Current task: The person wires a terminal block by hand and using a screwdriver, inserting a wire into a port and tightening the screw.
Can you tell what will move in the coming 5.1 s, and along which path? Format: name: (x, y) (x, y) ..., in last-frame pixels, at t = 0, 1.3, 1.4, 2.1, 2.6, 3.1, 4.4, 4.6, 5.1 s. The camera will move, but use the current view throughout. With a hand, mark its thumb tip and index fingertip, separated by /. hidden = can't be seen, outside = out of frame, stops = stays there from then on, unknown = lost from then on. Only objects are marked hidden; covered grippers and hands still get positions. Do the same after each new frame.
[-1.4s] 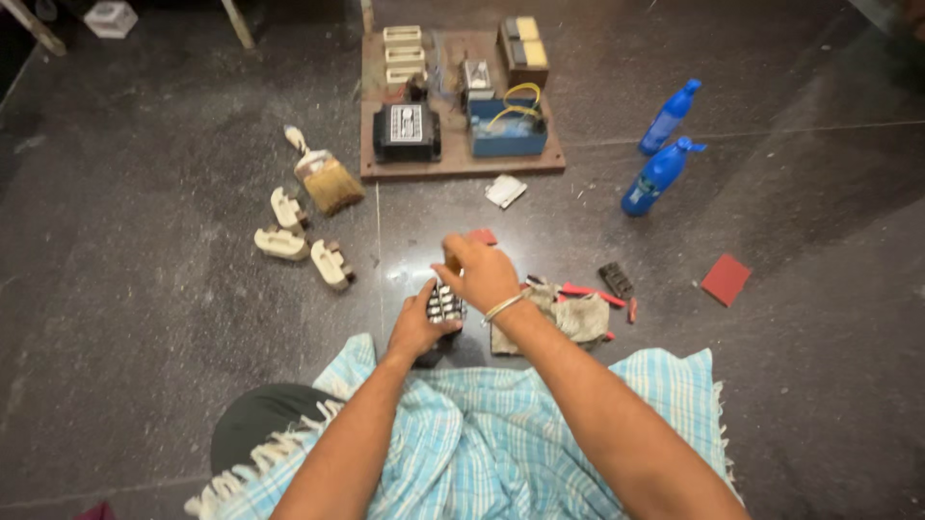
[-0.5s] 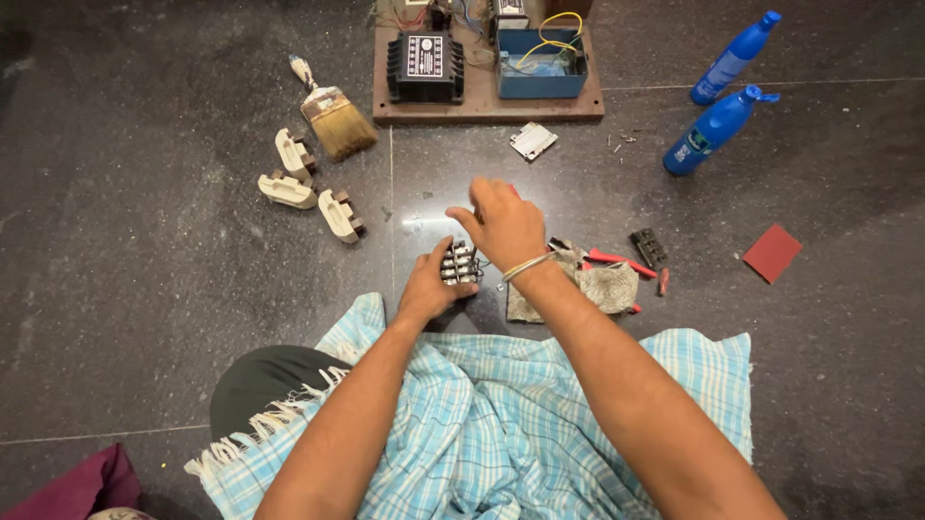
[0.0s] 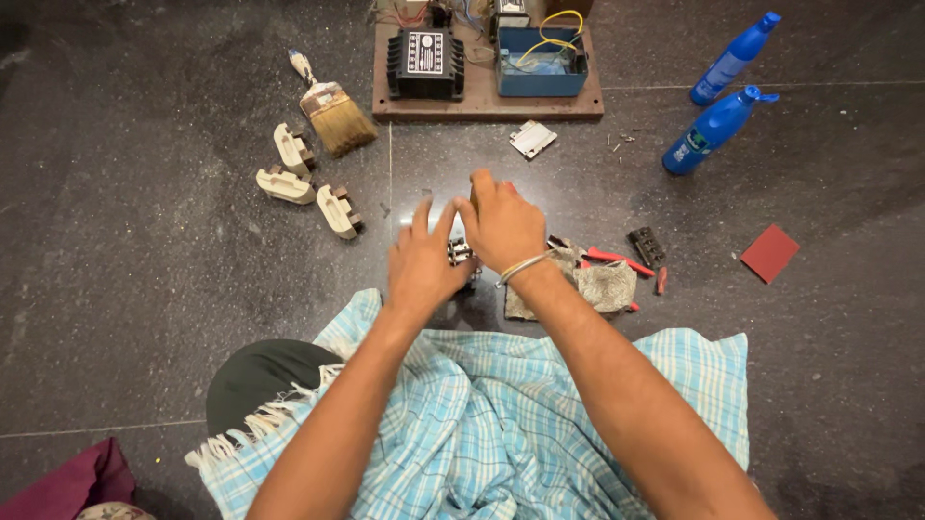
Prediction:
black terminal block with metal contacts: (461, 257) (464, 264) (468, 264) (471, 265) (467, 266) (469, 266) (477, 284) stops
screwdriver with amber handle: (474, 202) (485, 227) (479, 235) (486, 230) (484, 229) (492, 237) (486, 251) (488, 253) (500, 261)
left hand: (473, 264)/(452, 202) (459, 286)/(454, 258) (461, 306)/(461, 267) (465, 310)/(465, 278) (464, 307)/(463, 277) (461, 306)/(463, 277) (464, 301)/(466, 280) (470, 308)/(466, 279) (472, 307)/(466, 283)
right hand: (462, 204)/(480, 185) (469, 207)/(493, 202) (470, 200)/(480, 181) (485, 203)/(486, 185) (470, 228)/(476, 204) (491, 207)/(502, 197) (487, 248)/(482, 225) (494, 250)/(486, 234) (502, 251)/(506, 232)

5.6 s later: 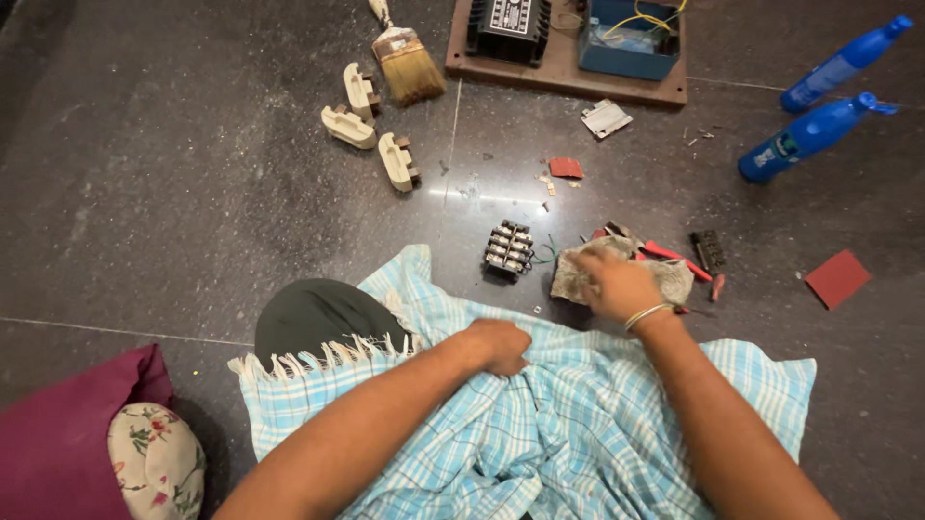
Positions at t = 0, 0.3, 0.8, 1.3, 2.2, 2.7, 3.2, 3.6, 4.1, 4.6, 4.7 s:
black terminal block with metal contacts: (507, 250) (507, 250) (507, 250) (518, 249) (503, 247) (499, 227) stops
screwdriver with amber handle: (648, 298) (694, 328) (600, 304) hidden hidden (600, 250) (597, 266) (619, 258) (612, 263) (609, 266) (604, 266)
dirty beige rag: (622, 276) (647, 290) stops
left hand: (524, 368)/(514, 354) (513, 343)/(515, 340) (493, 310)/(498, 303) (515, 275)/(529, 223) (493, 274)/(505, 223) (563, 243)/(569, 253) (558, 249)/(559, 264) (555, 238)/(562, 250) stops
right hand: (589, 283)/(579, 257) (597, 314)/(611, 310) (542, 311)/(528, 305) (601, 262)/(603, 255) (560, 239)/(563, 227) (573, 246)/(576, 240) (567, 261)/(569, 252) (584, 251)/(586, 246) (586, 249)/(583, 246) (583, 255)/(582, 249) (580, 251)/(576, 242)

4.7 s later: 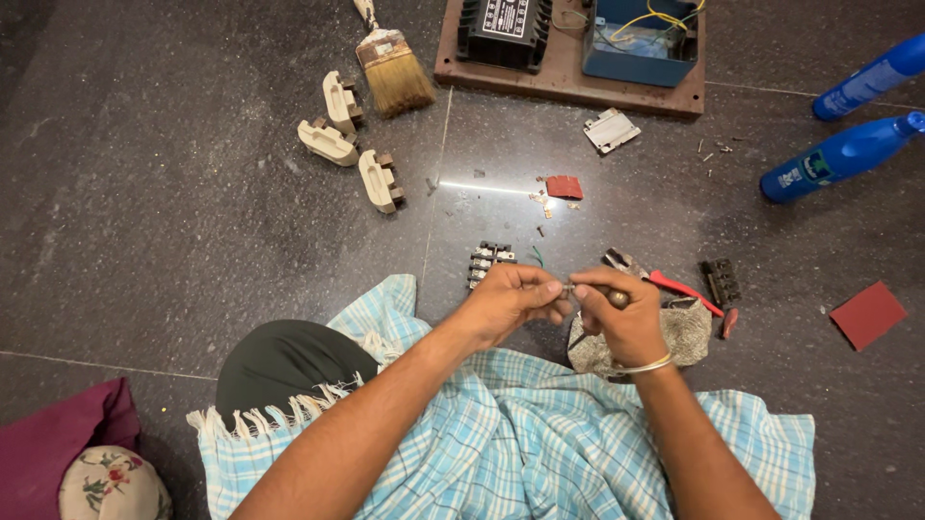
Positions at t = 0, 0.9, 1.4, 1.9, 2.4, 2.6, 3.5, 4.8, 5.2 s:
screwdriver with amber handle: (603, 312) (597, 306) (591, 308) (599, 311) (608, 312) (607, 315) (605, 312) (561, 293) (559, 299)
small metal screw: (568, 287) (560, 282) (567, 283) (566, 281) (573, 278) (571, 277) (566, 283) (518, 261) (511, 264)
left hand: (554, 283)/(565, 292) (553, 290)/(562, 289) (559, 290)/(555, 268) (559, 283)/(559, 274) (560, 287)/(564, 277) (562, 290)/(563, 276) (559, 290)/(559, 284) (492, 308)/(484, 255) (493, 313)/(482, 257)
right hand: (577, 293)/(573, 282) (562, 291)/(561, 274) (569, 291)/(557, 279) (570, 291)/(568, 291) (575, 288)/(576, 272) (576, 286)/(574, 271) (572, 288)/(574, 274) (517, 267)/(523, 262) (517, 263)/(517, 263)

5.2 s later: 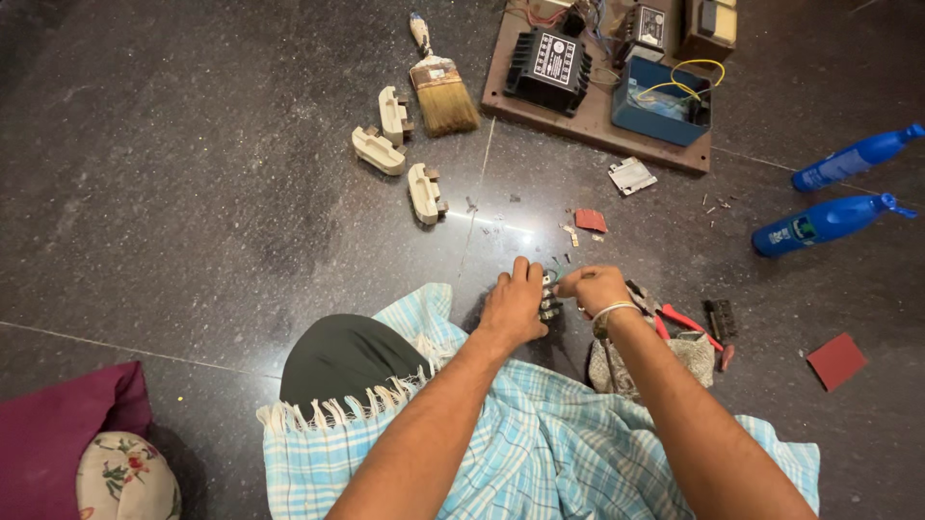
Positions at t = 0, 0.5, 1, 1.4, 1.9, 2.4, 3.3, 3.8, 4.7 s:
screwdriver with amber handle: (600, 325) (610, 330) (621, 320) (648, 259) (628, 269) (626, 265) (610, 262) (598, 260) (600, 269)
left hand: (541, 332)/(537, 277) (544, 330)/(539, 276) (543, 329)/(555, 272) (546, 328)/(556, 280) (548, 327)/(558, 285) (547, 327)/(555, 286) (550, 328)/(546, 271) stops
right hand: (561, 287)/(561, 287) (551, 293)/(565, 287) (578, 273)/(595, 283) (681, 255)/(692, 233) (655, 261)/(675, 238) (650, 254)/(668, 232) (621, 244)/(636, 222) (608, 239)/(610, 217) (594, 238)/(608, 228)

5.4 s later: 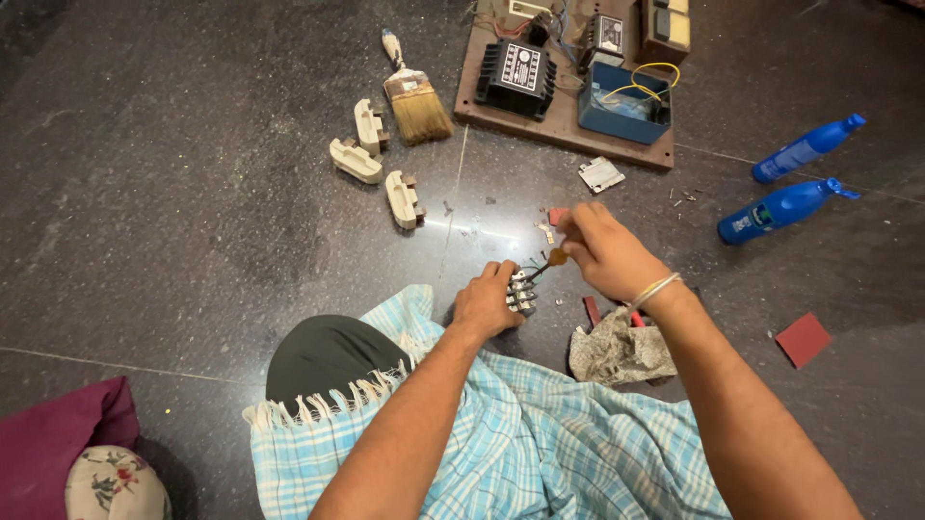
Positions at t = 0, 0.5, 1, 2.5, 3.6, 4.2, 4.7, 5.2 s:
right hand: (561, 237)/(568, 221) (557, 239)/(582, 235) (560, 228)/(569, 210) (572, 220)/(582, 207) (563, 222)/(582, 195) (558, 241)/(569, 204) (563, 232)/(579, 199) (560, 229)/(563, 202)

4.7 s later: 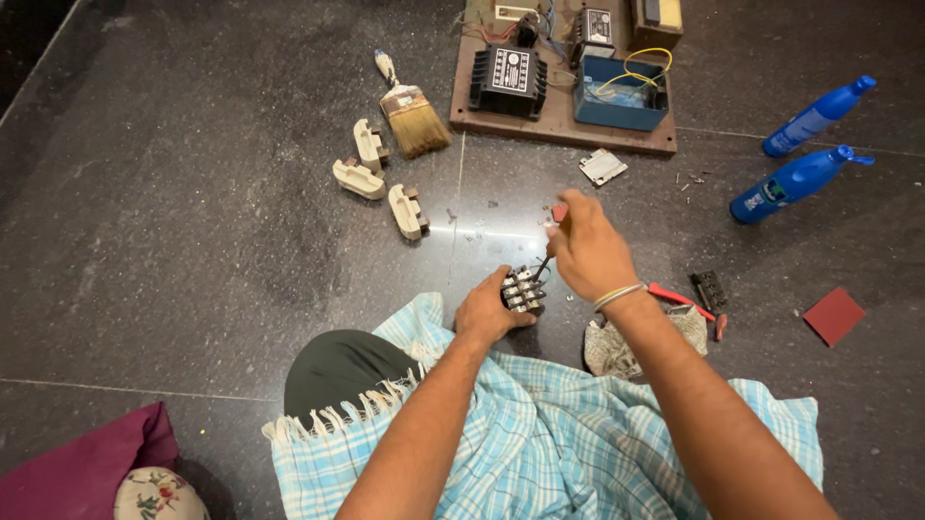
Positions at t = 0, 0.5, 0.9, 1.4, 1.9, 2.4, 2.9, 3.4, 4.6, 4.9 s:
right hand: (552, 229)/(564, 196) (546, 227)/(546, 201) (548, 229)/(549, 202) (548, 233)/(563, 213) (556, 224)/(562, 188) (543, 237)/(552, 206) (554, 227)/(568, 206) (555, 229)/(558, 202) (543, 251)/(539, 234) (563, 229)/(574, 221)

